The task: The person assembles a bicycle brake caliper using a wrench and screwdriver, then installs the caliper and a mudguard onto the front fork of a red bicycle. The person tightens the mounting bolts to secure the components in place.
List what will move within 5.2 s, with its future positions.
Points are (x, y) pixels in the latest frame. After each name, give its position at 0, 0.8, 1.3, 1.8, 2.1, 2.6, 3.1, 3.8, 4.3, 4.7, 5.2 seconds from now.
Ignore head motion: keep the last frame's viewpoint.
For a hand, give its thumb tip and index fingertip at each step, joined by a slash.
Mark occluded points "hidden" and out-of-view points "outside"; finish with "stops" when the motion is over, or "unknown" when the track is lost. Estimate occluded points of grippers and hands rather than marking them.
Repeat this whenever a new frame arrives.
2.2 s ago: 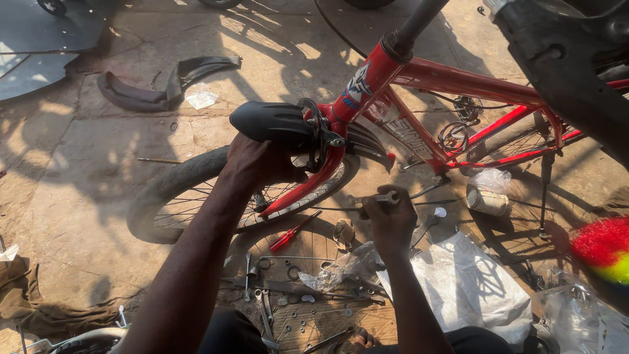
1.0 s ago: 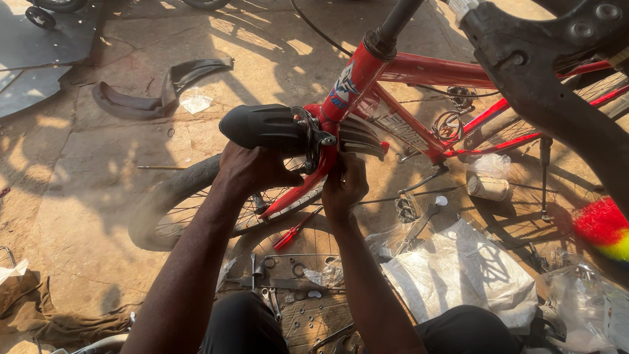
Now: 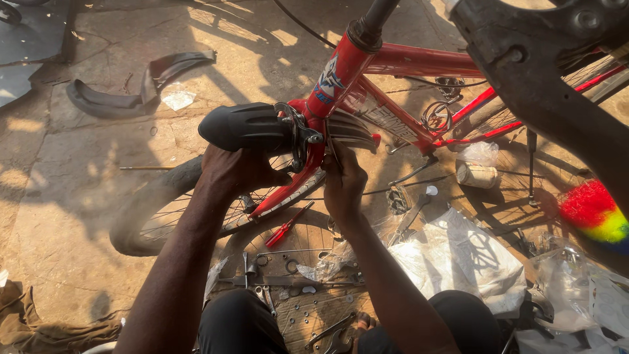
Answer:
small metal wrench: (333, 155) (331, 153) (345, 136) (333, 150) (342, 141) (335, 145) (333, 147) hidden hidden hidden (351, 130)
black plastic mudguard: (248, 128) (250, 130) (253, 129) (251, 128) (255, 131) (252, 130) (253, 130) (271, 129) (285, 131) (288, 143) (271, 149)
red bicycle: (334, 81) (337, 80) (340, 80) (338, 82) (341, 82) (338, 81) (340, 78) (346, 82) (345, 103) (330, 116) (340, 90)
left hand: (286, 183)/(286, 138) (288, 186)/(290, 138) (286, 184)/(285, 137) (286, 187)/(287, 141) (282, 182)/(281, 140) (276, 179)/(280, 144) (281, 183)/(282, 145) (293, 179)/(298, 139) (293, 171)/(310, 146) (316, 174)/(301, 138) (278, 131)/(302, 121)
right hand: (330, 158)/(332, 142) (331, 154)/(330, 142) (349, 144)/(346, 128) (333, 154)/(332, 136) (339, 139)/(331, 126) (337, 153)/(339, 133) (331, 155)/(327, 127) (331, 153)/(328, 134) (339, 157)/(326, 131) (342, 139)/(333, 130) (357, 133)/(348, 128)

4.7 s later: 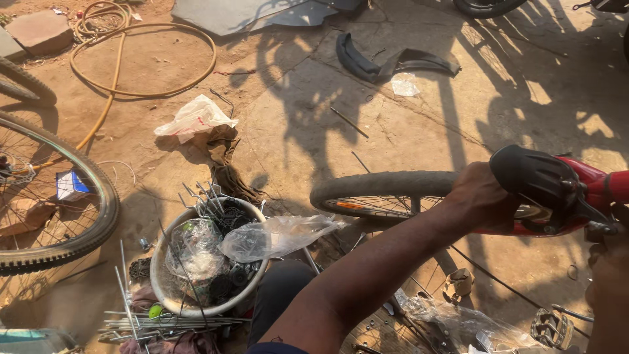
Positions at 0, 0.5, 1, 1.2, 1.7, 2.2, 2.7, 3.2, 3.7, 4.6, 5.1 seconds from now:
small metal wrench: hidden (609, 216) outside (612, 216) (605, 220) (609, 216) (607, 215) (605, 214) hidden hidden hidden
red bicycle: (617, 187) outside outside outside outside outside outside outside outside outside outside
left hand: (539, 223)/(555, 183) (556, 163)/(590, 171) (567, 189)/(594, 181) (571, 220)/(587, 183) (571, 227)/(586, 188) (549, 224)/(571, 180) (548, 226)/(569, 183) (555, 218)/(574, 183) (550, 219)/(569, 180) (546, 229)/(562, 183) (552, 228)/(566, 183)
right hand: (596, 217)/(592, 201) (616, 223)/(604, 211) (624, 236)/(607, 221) (612, 236)/(603, 213) (597, 225)/(603, 203) (597, 228)/(590, 217) (576, 229)/(575, 219) (593, 234)/(592, 222) (570, 229)/(574, 216) (576, 229)/(567, 219) (574, 230)/(566, 220)

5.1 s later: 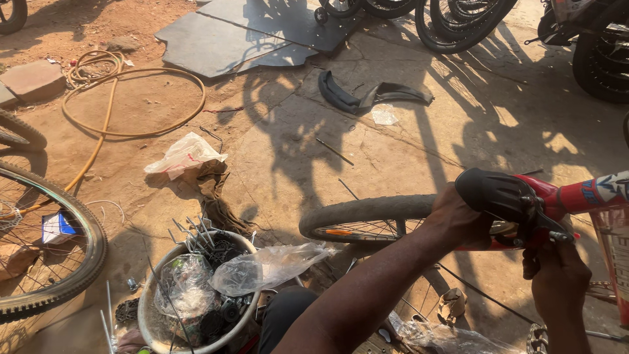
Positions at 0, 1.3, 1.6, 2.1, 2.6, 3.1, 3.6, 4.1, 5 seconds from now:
small metal wrench: hidden hidden hidden hidden (560, 266) (546, 208) hidden hidden (585, 255)
red bicycle: (602, 192) (626, 189) (620, 190) (618, 187) outside (619, 187) outside (609, 203) (616, 190)
left hand: (519, 242)/(524, 199) (524, 237)/(528, 214) (525, 236)/(533, 210) (532, 235)/(539, 205) (544, 238)/(540, 218) (499, 236)/(521, 206) (523, 233)/(528, 208) (505, 230)/(525, 204) (521, 235)/(529, 211)
right hand: (543, 242)/(535, 234) (547, 239)/(545, 217) (548, 240)/(537, 233) (571, 242)/(557, 217) (575, 277)/(573, 263) (551, 212)/(550, 219) (558, 218)/(554, 214) (546, 202)/(545, 189) (582, 269)/(589, 248)

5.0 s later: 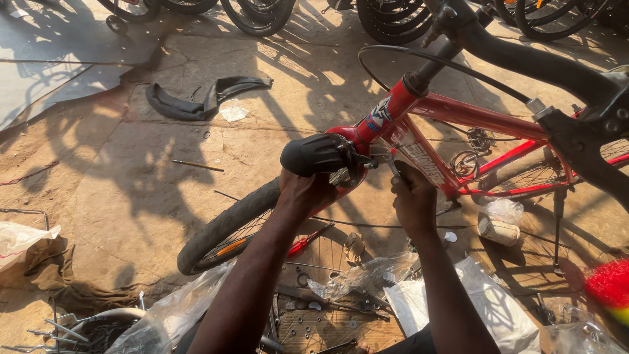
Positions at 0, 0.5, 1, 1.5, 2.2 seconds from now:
small metal wrench: (394, 168) (373, 158) (376, 158) (371, 159) (375, 154)
left hand: (347, 176)/(344, 154) (323, 172)/(338, 153) stops
right hand: (396, 179)/(395, 162) (371, 165)/(369, 148) (376, 165)/(370, 143) (366, 167)/(368, 147) (382, 159)/(361, 149)

